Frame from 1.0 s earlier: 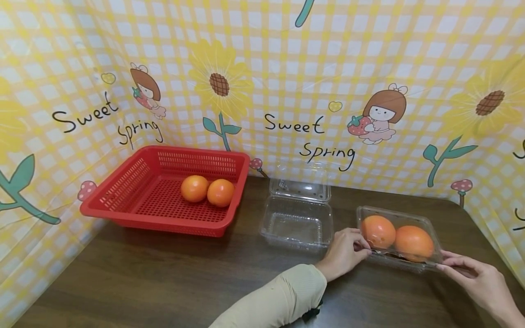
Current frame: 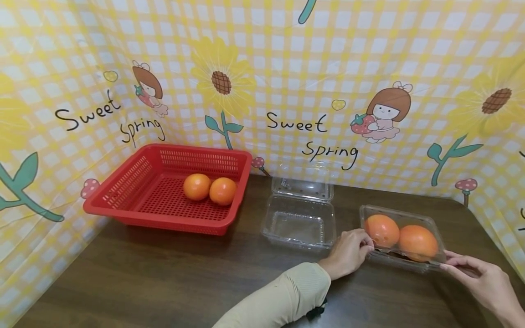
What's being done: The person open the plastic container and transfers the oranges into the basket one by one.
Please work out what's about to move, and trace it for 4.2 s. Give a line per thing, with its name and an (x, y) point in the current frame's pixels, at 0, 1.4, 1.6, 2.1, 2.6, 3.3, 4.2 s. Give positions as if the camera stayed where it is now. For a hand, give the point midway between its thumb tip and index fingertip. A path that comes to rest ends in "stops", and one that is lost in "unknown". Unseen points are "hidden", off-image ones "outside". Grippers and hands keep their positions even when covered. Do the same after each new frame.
clear plastic clamshell container: (402, 238) (403, 238) (404, 238) (405, 237) (405, 234) (404, 230) (404, 227)
left hand: (361, 247) (364, 239) (365, 234) (368, 222) (370, 207) (367, 194) (364, 188)
right hand: (436, 267) (440, 257) (442, 254) (444, 241) (446, 223) (445, 204) (438, 193)

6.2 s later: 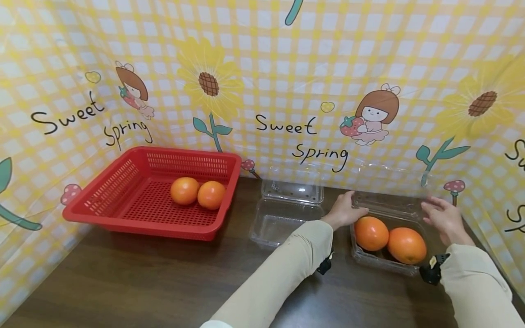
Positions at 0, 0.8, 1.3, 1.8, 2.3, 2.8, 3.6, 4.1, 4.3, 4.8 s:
left hand: (351, 198) (349, 202) (348, 204) (348, 204) (352, 201) (359, 198) (363, 208) unknown
right hand: (413, 198) (410, 204) (409, 208) (408, 208) (406, 207) (407, 211) (410, 232) (408, 240) stops

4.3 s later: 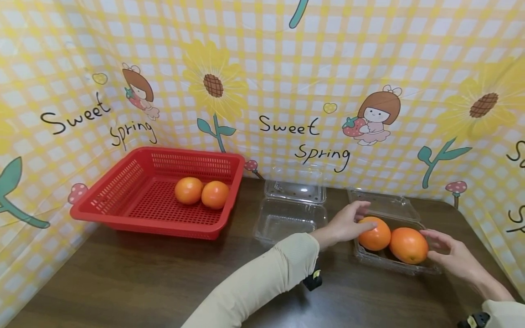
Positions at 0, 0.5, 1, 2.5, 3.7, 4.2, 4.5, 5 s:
left hand: (363, 213) (362, 215) (360, 215) (371, 220) (367, 228) stops

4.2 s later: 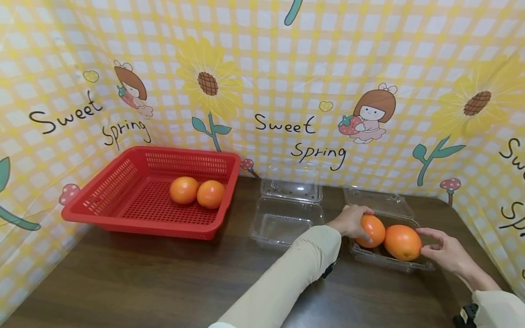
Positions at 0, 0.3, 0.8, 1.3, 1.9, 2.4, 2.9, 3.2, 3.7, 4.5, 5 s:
orange: (369, 231) (369, 232) (370, 231) (370, 231) (372, 230) (375, 229) (375, 228) (375, 227) (375, 228) (379, 225) (382, 226)
left hand: (362, 226) (363, 226) (363, 226) (364, 226) (367, 225) (370, 224) (372, 223) (372, 221) (373, 224) (374, 221) (377, 222)

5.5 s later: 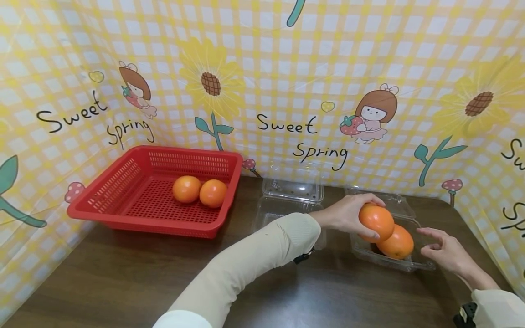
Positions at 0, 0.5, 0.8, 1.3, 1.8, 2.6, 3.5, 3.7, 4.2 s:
orange: (376, 223) (366, 219) (354, 209) (334, 202) (298, 187) (248, 166) (185, 141) (179, 145) (169, 147)
left hand: (371, 220) (361, 214) (350, 205) (329, 197) (294, 183) (242, 160) (179, 136) (174, 138) (163, 142)

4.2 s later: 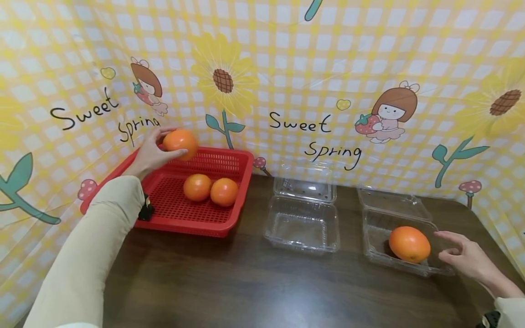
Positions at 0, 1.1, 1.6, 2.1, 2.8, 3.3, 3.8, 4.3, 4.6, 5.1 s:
orange: (180, 145) (178, 160) (179, 165) (177, 168) (178, 175) stops
left hand: (174, 140) (173, 155) (174, 159) (174, 162) (175, 161) (175, 151) (187, 136) (214, 132) (233, 138) (273, 154)

